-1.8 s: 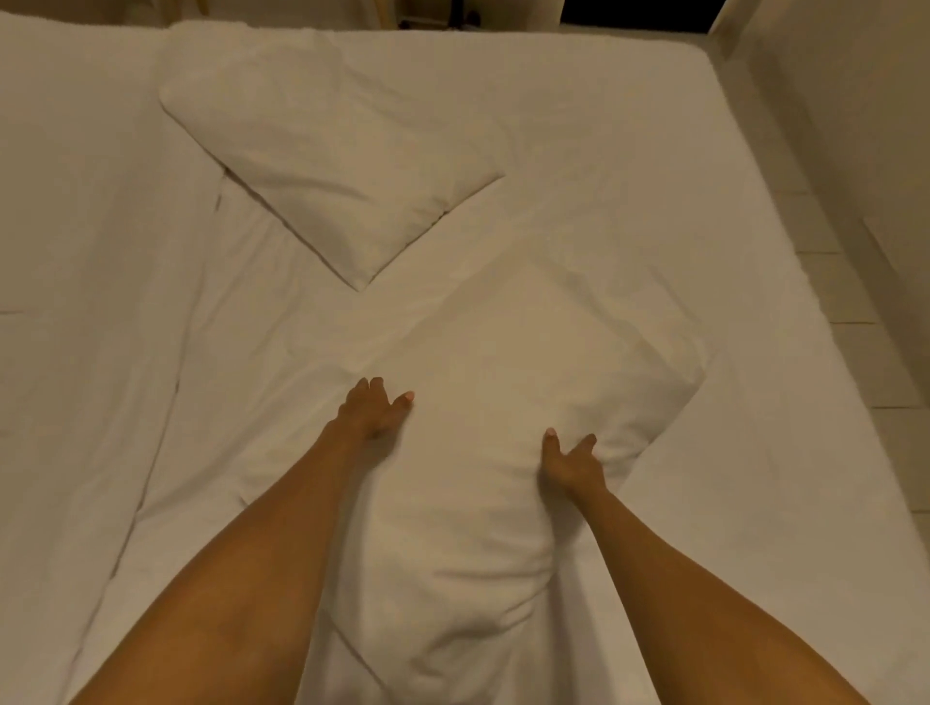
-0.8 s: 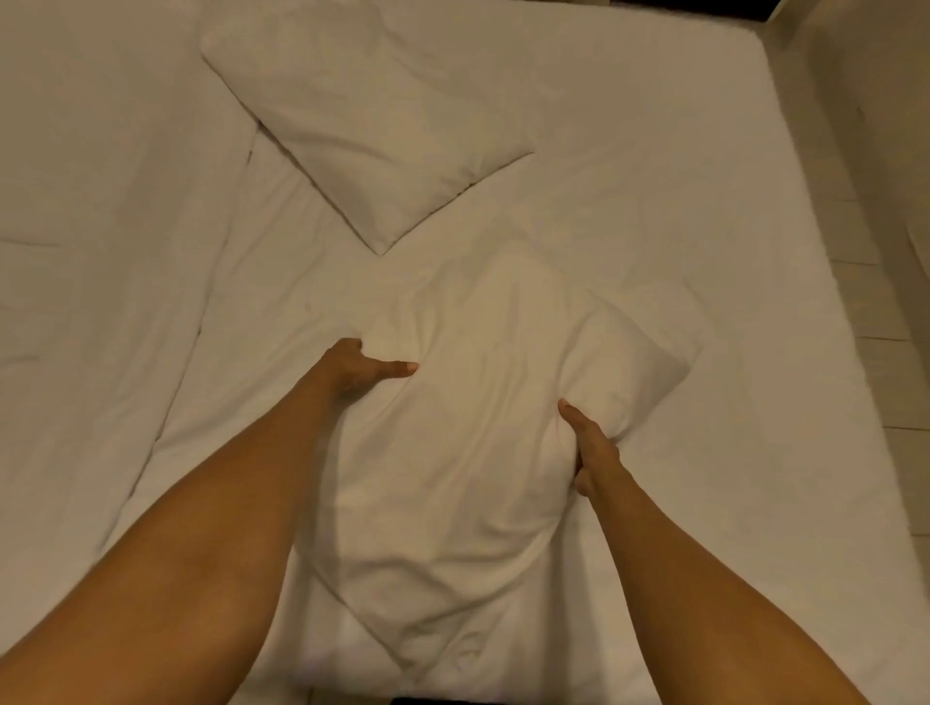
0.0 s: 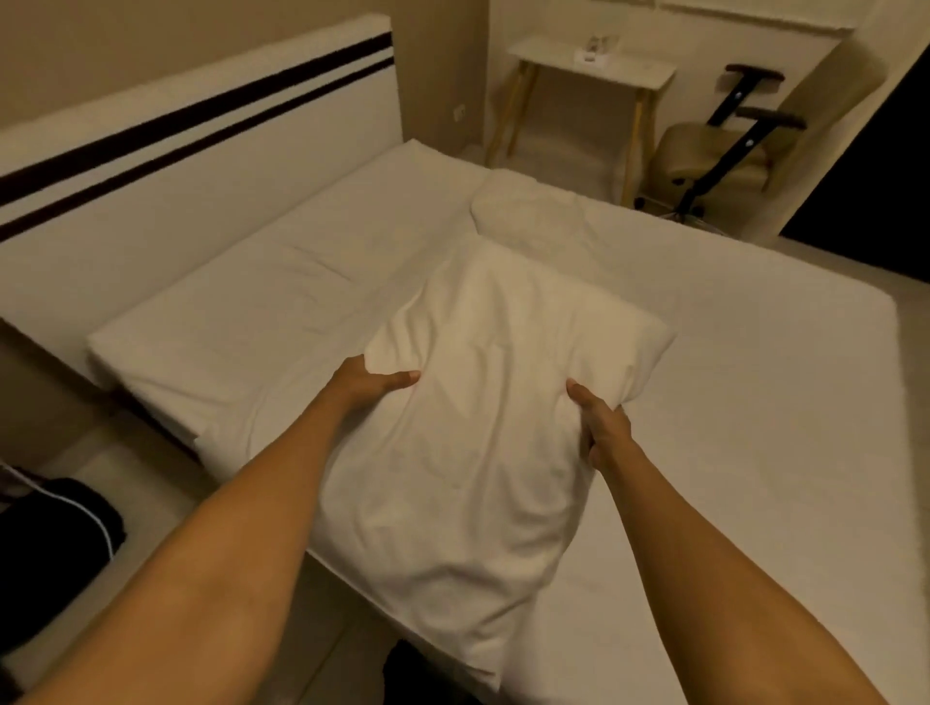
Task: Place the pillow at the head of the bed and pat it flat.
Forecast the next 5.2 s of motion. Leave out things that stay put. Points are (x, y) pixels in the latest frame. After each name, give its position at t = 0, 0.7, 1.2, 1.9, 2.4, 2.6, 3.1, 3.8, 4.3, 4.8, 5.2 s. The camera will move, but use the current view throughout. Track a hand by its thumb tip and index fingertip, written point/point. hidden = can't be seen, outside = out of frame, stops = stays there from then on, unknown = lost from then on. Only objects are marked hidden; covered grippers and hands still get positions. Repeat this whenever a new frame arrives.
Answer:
white pillow: (472, 436) (241, 367) (181, 335) (159, 290) (169, 286) (190, 281) (233, 281) (241, 296) stops
left hand: (422, 370)/(394, 357) (139, 304)/(132, 302) (79, 258)/(82, 267) (69, 224)/(71, 240) (93, 231)/(101, 232) (119, 226)/(124, 228) (180, 229)/(174, 228) (185, 250)/(170, 246) (190, 245)/(174, 243) (162, 278)/(142, 279) (160, 248)/(144, 251)
right hand: (565, 380)/(594, 394) (301, 284)/(357, 300) (228, 260)/(281, 280) (192, 229)/(249, 255) (203, 233)/(252, 260) (221, 233)/(266, 259) (260, 235)/(294, 259) (284, 267)/(313, 279) (218, 231)/(221, 220) (254, 231)/(257, 224) (236, 215)/(242, 209)

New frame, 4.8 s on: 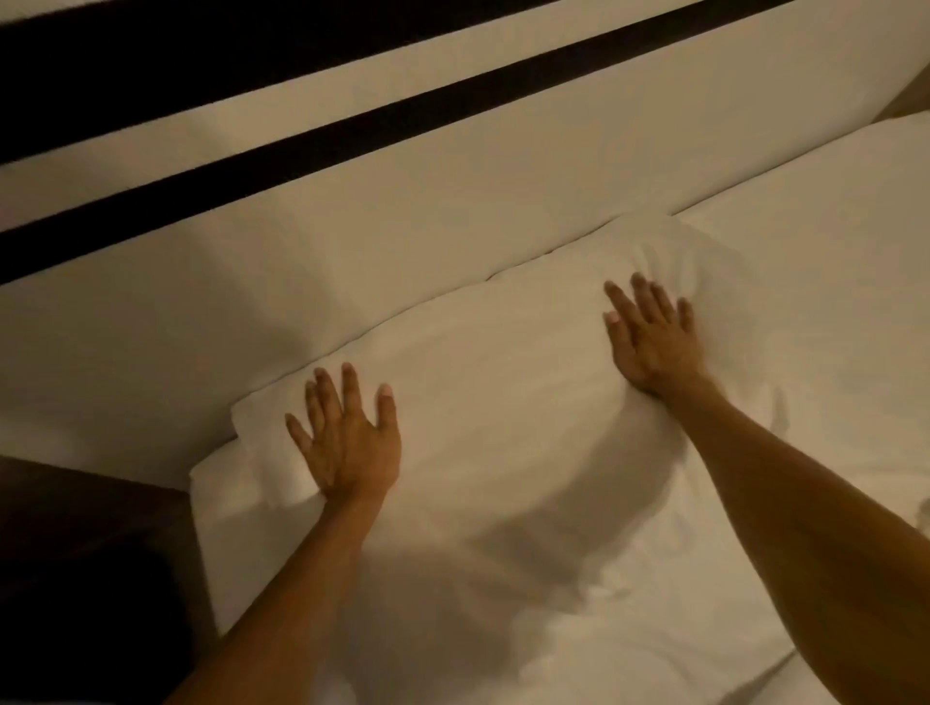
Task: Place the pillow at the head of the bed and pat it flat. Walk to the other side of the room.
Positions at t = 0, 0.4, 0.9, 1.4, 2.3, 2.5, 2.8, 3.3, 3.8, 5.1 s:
left hand: (384, 393)/(342, 367) (416, 358)/(370, 333) (352, 393)/(308, 378) (526, 485)/(472, 445) (524, 677)/(450, 592) (470, 680)/(405, 617) (504, 651)/(416, 534) (488, 643)/(377, 456) unknown
right hand: (614, 317)/(615, 287) (609, 283)/(611, 252) (652, 304)/(658, 281) (613, 405)/(603, 362) (703, 472)/(712, 423) (769, 480)/(797, 440) (792, 464)/(827, 419) outside unknown

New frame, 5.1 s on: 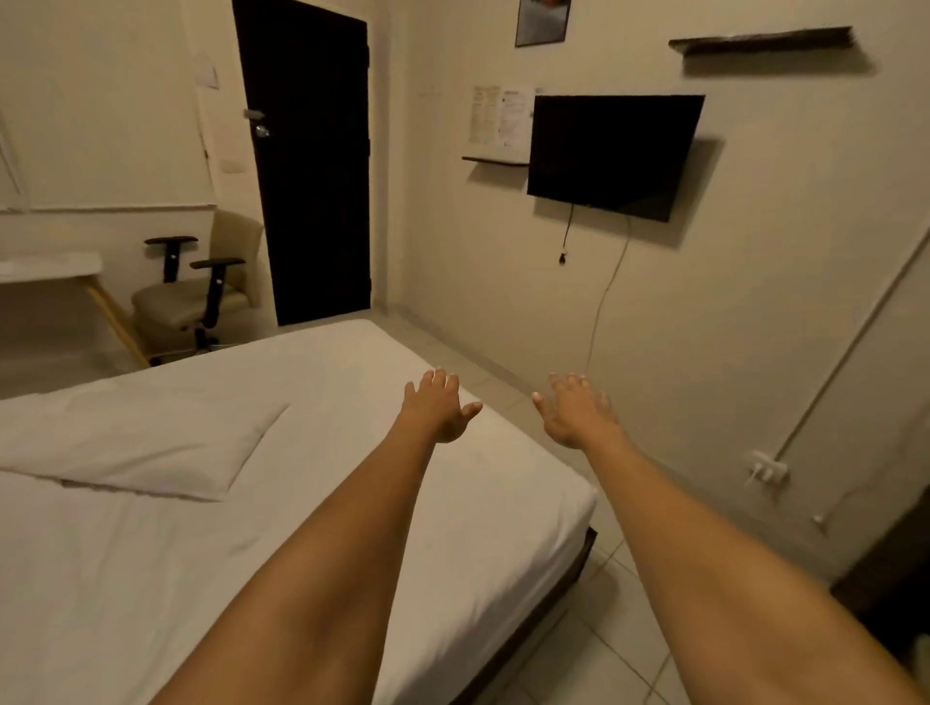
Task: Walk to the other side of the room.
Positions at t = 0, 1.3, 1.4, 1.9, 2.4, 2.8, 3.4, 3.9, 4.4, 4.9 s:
left hand: (476, 402)/(450, 371) (682, 316)/(664, 301) (694, 313)/(675, 298) (700, 294)/(681, 283) (652, 258)/(635, 248) (613, 241)/(595, 234) (549, 235)/(532, 228) (497, 215)/(481, 208) (457, 206)/(442, 200) (418, 202)/(403, 197)
right hand: (536, 395)/(554, 374) (718, 321)/(733, 315) (730, 318)/(744, 312) (728, 295)/(738, 288) (679, 261)/(684, 253) (631, 247)/(630, 238) (565, 227)/(561, 220) (509, 212)/(506, 206) (467, 203)/(464, 197) (429, 199)/(425, 194)

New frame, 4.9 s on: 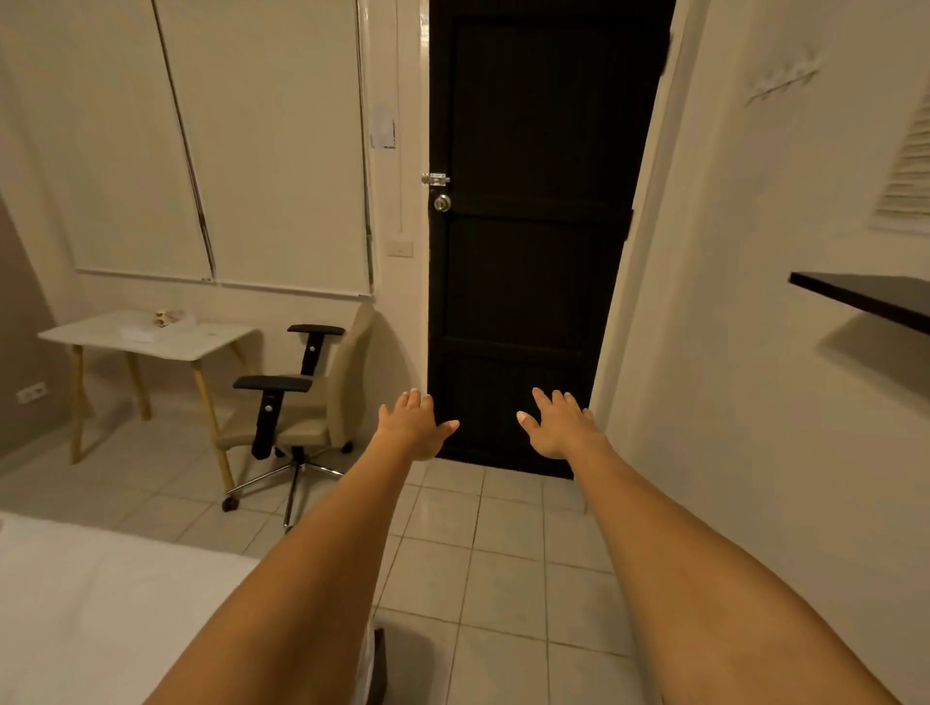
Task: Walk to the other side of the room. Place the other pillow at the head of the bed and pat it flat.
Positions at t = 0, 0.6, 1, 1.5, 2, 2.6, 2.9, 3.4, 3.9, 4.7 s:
left hand: (454, 422)/(428, 389) (410, 328)/(391, 309) (388, 307)/(367, 295) (330, 304)/(304, 295) (228, 306)/(197, 301) (116, 330)/(75, 335) (53, 355)/(4, 366) outside outside outside
right hand: (522, 415)/(538, 385) (453, 324)/(465, 310) (431, 301)/(436, 290) (362, 297)/(362, 289) (267, 293)/(264, 285) (145, 307)/(134, 301) (83, 323)/(68, 319) outside outside outside

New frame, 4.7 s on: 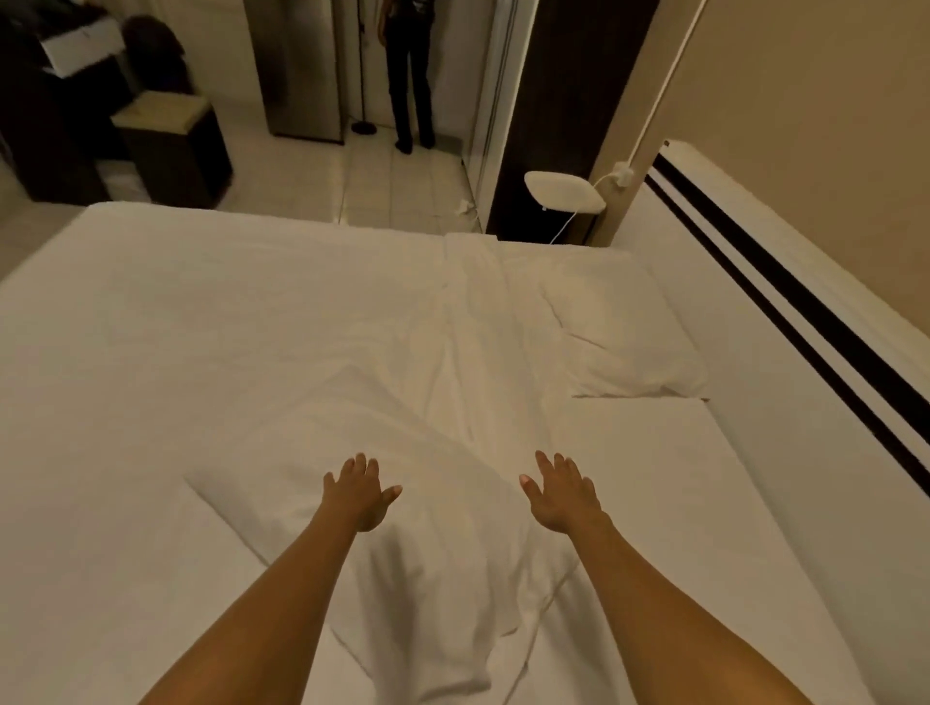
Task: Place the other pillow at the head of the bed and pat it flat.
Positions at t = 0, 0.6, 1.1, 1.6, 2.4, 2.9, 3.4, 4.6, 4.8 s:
white pillow: (400, 516) (400, 516) (383, 521) (388, 523) (448, 534) (556, 516) (666, 519) (680, 517) (677, 517)
left hand: (397, 481)/(371, 452) (339, 513)/(300, 519) (329, 515)/(282, 552) (330, 518)/(299, 566) (378, 495)/(331, 513) (507, 450)/(460, 456) (635, 446)/(580, 454) (655, 481)/(622, 480) (661, 486)/(624, 480)
right hand: (526, 474)/(542, 449) (433, 451)/(444, 433) (407, 466)/(430, 442) (407, 464)/(437, 452) (498, 461)/(510, 471) (639, 452)/(643, 469) (758, 462)/(756, 478) (759, 482)/(766, 479) (762, 483)/(770, 483)

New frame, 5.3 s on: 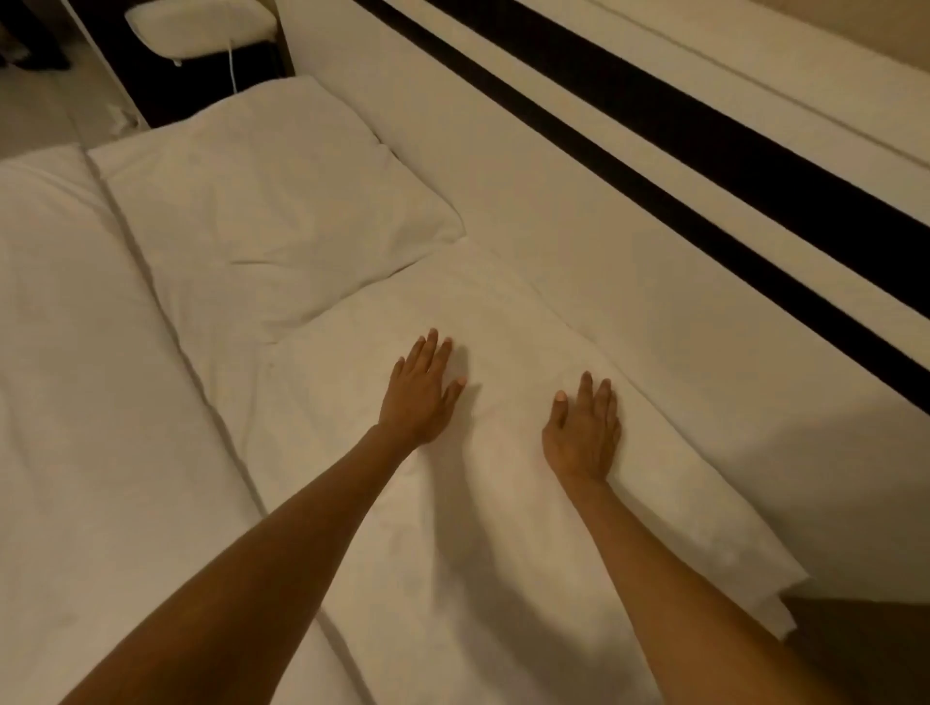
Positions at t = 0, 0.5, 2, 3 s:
left hand: (460, 374)/(444, 335) (535, 369)/(540, 338) (371, 374)/(355, 330) (366, 371)/(358, 332)
right hand: (565, 396)/(592, 375) (564, 405)/(592, 385) (564, 563)/(610, 548) (554, 598)/(591, 579)

